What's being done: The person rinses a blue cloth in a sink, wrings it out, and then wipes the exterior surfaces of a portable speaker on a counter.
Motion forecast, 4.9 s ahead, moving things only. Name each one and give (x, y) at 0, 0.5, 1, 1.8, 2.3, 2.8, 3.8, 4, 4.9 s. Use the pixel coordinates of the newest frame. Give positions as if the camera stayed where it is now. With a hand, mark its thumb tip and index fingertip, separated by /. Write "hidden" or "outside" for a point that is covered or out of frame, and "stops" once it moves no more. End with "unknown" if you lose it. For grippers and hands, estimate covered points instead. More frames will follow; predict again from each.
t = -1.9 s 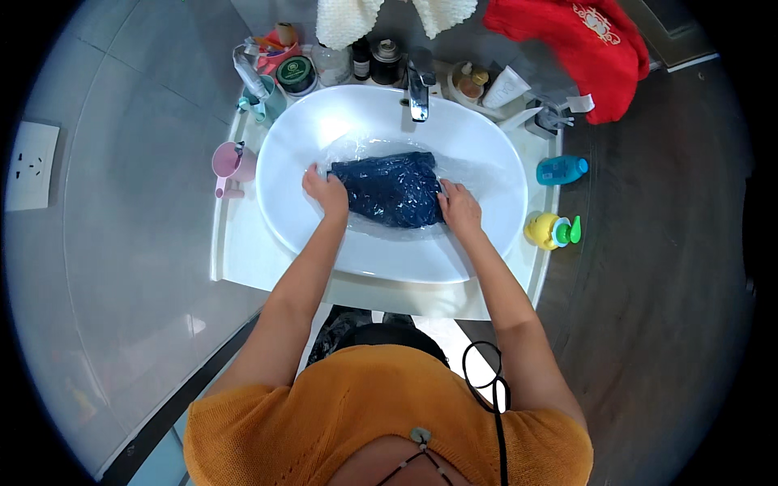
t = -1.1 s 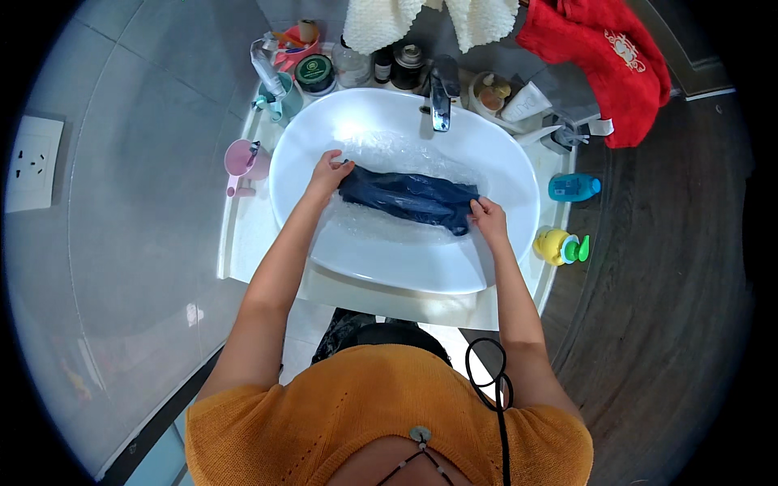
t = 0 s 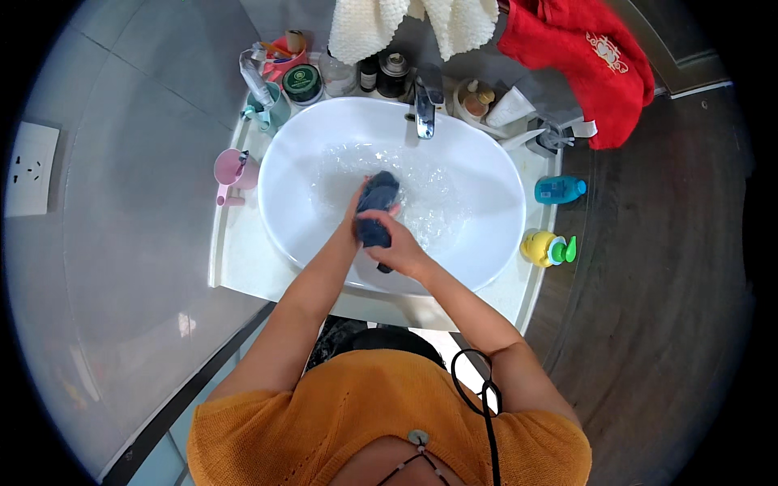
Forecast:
dark blue cloth: (377, 209) (411, 223) (400, 210) (402, 208) (395, 206) (377, 215) (380, 208) (370, 220) (398, 197)
left hand: (367, 177)/(383, 181) (403, 197)/(412, 205) (375, 226)/(379, 197) (368, 198)/(369, 175) (367, 204)/(364, 192) (373, 183)/(382, 186) (366, 192)/(383, 195) (368, 190)/(380, 192) (351, 192)/(351, 189)
right hand: (369, 247)/(364, 218) (416, 186)/(421, 192) (417, 236)/(412, 206) (436, 197)/(437, 172) (421, 223)/(426, 193) (365, 221)/(375, 213) (386, 237)/(380, 213) (365, 249)/(361, 230) (425, 227)/(427, 207)

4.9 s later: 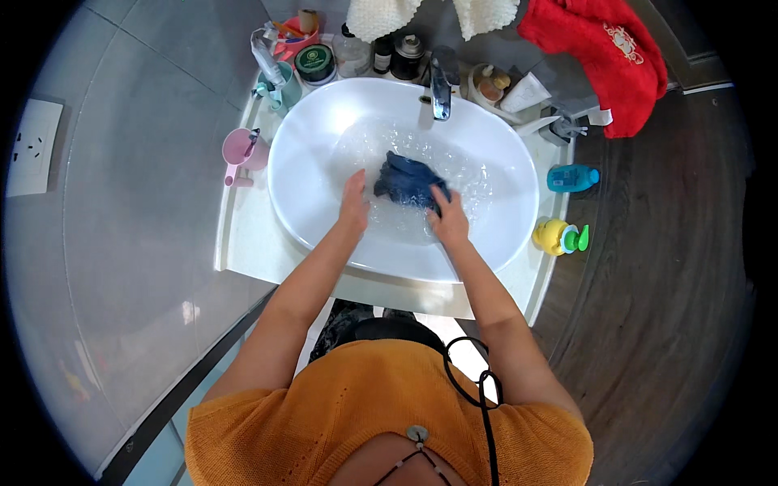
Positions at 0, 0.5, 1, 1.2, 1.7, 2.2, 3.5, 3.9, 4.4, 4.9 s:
dark blue cloth: (410, 181) (410, 188) (392, 210) (415, 210) (401, 194) (409, 196) (391, 179) (399, 173) (380, 199) (419, 180)
left hand: (363, 174)/(363, 171) (377, 179)/(390, 177) (392, 182)/(401, 188) (400, 190)/(410, 196) (364, 201)/(369, 183) (358, 188)/(355, 189) (350, 173)/(348, 162) (371, 171)/(389, 182) (379, 165)/(390, 173) (388, 172)/(385, 176)
right hand: (437, 212)/(439, 192) (421, 207)/(422, 193) (395, 199)/(403, 202) (419, 188)/(428, 192) (442, 200)/(446, 189) (466, 195)/(465, 191) (420, 202)/(432, 181) (412, 200)/(415, 185) (381, 196)/(389, 192) (450, 186)/(456, 182)

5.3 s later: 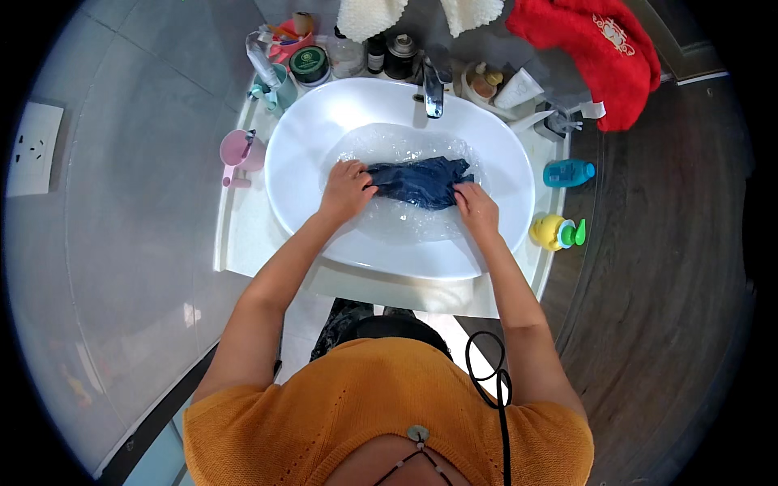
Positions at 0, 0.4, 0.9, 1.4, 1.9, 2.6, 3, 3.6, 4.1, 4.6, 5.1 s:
dark blue cloth: (419, 182) (408, 188) (420, 197) (404, 181) (400, 179) (394, 185) (408, 183) (398, 187) (382, 208) (406, 202) (409, 199)
left hand: (372, 191)/(370, 181) (383, 194)/(384, 179) (375, 197)/(371, 190) (363, 165)/(362, 160) (373, 187)/(371, 175) (385, 170)/(397, 173) (366, 163)/(367, 164) (365, 177)/(379, 178) (377, 178)/(386, 185) (365, 168)/(375, 181) (385, 186)/(374, 174)
right hand: (453, 203)/(454, 191) (421, 213)/(422, 181) (457, 204)/(457, 197) (451, 168)/(450, 153) (422, 194)/(426, 179) (391, 181)/(402, 181) (438, 186)/(451, 173) (421, 218)/(421, 197) (384, 214)/(389, 206) (429, 195)/(432, 200) (437, 205)/(442, 193)

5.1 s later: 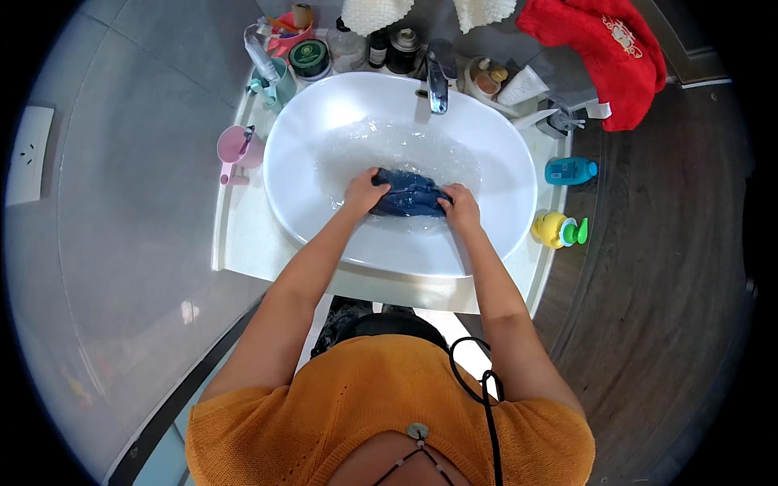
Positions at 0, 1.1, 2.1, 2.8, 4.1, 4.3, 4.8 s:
dark blue cloth: (408, 194) (397, 193) (408, 190) (394, 186) (408, 180) (404, 190) (408, 196)
left hand: (385, 182)/(373, 170) (358, 198)/(358, 174) (400, 166)/(407, 172) (344, 165)/(353, 166) (371, 162)/(370, 162) (374, 180)/(370, 168) (370, 195)/(372, 186)
right hand: (437, 201)/(442, 188) (430, 211)/(429, 188) (414, 170)/(418, 171) (423, 207)/(425, 192) (443, 195)/(438, 171) (442, 209)/(429, 183) (439, 211)/(439, 199)

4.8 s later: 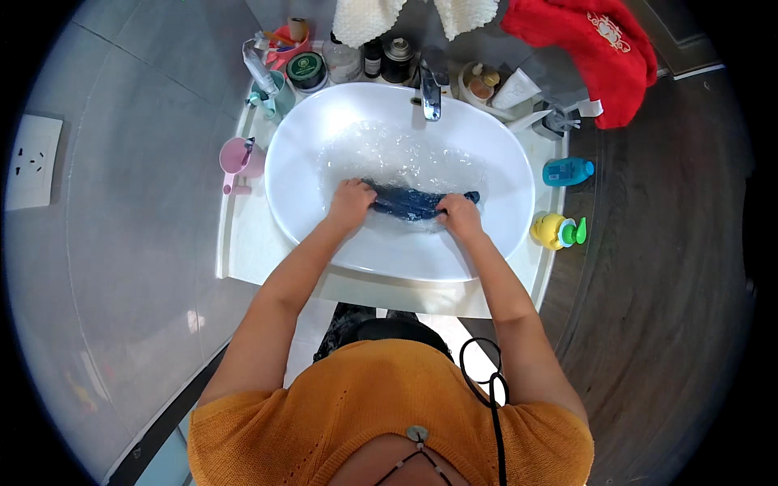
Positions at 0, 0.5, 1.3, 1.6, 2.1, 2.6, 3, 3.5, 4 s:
dark blue cloth: (408, 203) (390, 186) (388, 160) (395, 195) (393, 189) (391, 189) (370, 205) (404, 212) (403, 188)
left hand: (371, 202)/(373, 194) (373, 161)/(381, 157) (340, 150)/(346, 144) (352, 185)/(359, 178) (366, 207)/(373, 176) (353, 176)/(357, 172) (365, 169)/(379, 175) (387, 186)/(394, 195) (384, 208)/(387, 183)
right hand: (439, 217)/(439, 205) (439, 201)/(438, 188) (456, 163)/(451, 158) (454, 203)/(450, 192) (413, 211)/(413, 177) (427, 207)/(431, 180) (368, 227)/(368, 208) (416, 188)/(423, 186) (426, 214)/(425, 185)

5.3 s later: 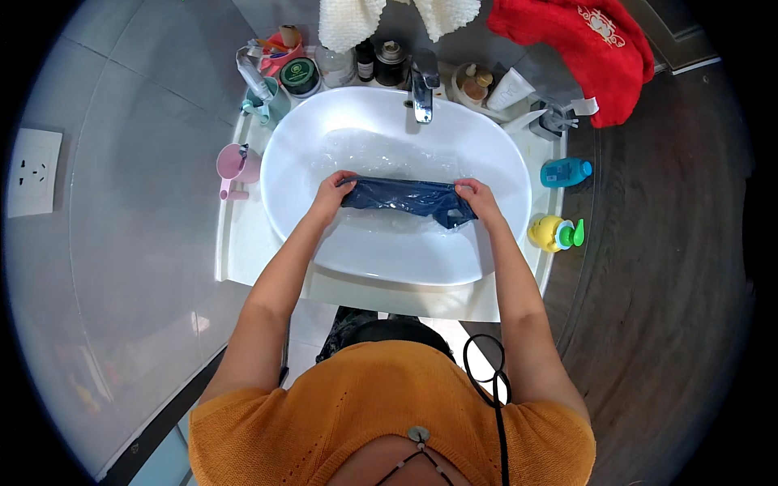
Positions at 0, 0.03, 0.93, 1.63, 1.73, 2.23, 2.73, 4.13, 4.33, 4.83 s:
dark blue cloth: (406, 198) (406, 197) (384, 194) (398, 210) (399, 211) (388, 190) (399, 189) (399, 189) (399, 185) (367, 202)
left hand: (354, 183)/(358, 177) (353, 180)/(357, 175) (369, 183)/(385, 184) (389, 189)/(398, 190) (386, 189)/(394, 195) (360, 192)/(359, 171) (365, 183)/(365, 176) (365, 189)/(369, 167) (346, 186)/(348, 177) (361, 178)/(376, 179)
right hand: (456, 187)/(457, 182) (456, 185)/(457, 180) (388, 205)/(389, 177) (403, 178)/(405, 181) (411, 187)/(414, 184) (416, 197)/(418, 179) (446, 182)/(443, 173) (424, 209)/(426, 183) (428, 198)/(445, 178) (359, 214)/(363, 217)

